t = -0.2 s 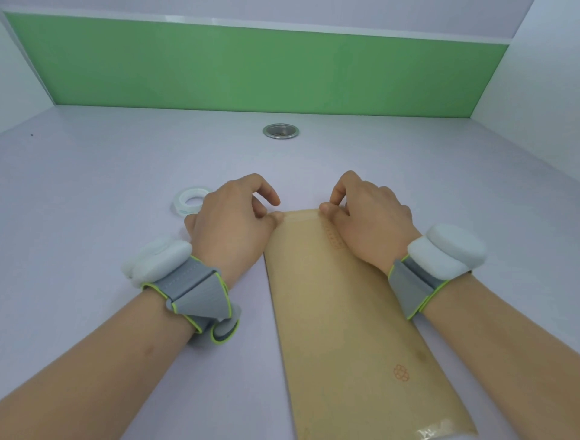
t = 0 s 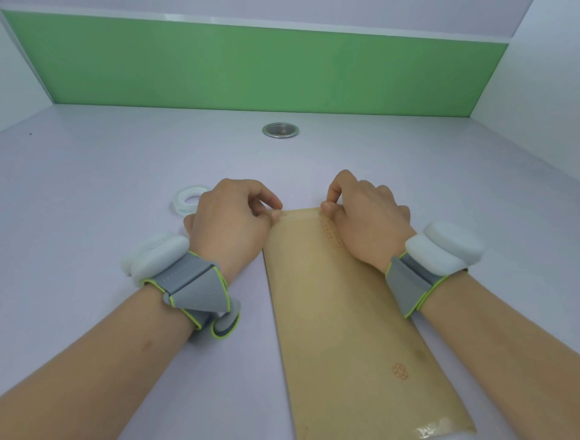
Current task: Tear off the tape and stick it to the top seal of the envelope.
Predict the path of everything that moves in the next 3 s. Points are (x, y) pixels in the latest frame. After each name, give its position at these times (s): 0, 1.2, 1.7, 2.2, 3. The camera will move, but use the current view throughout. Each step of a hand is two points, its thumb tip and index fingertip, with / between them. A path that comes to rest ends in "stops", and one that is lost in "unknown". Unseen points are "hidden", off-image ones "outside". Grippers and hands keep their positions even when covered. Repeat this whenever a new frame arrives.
brown paper envelope: (348, 321) (349, 320) (335, 317) (335, 317) (329, 299)
left hand: (278, 208)/(286, 207) (276, 217)/(298, 201) (277, 222)/(312, 180) (278, 225)/(309, 184) (279, 218)/(285, 190)
right hand: (327, 195)/(331, 199) (330, 196)/(328, 198) (345, 203)/(331, 197) (323, 193)/(331, 195) (348, 178)/(337, 187)

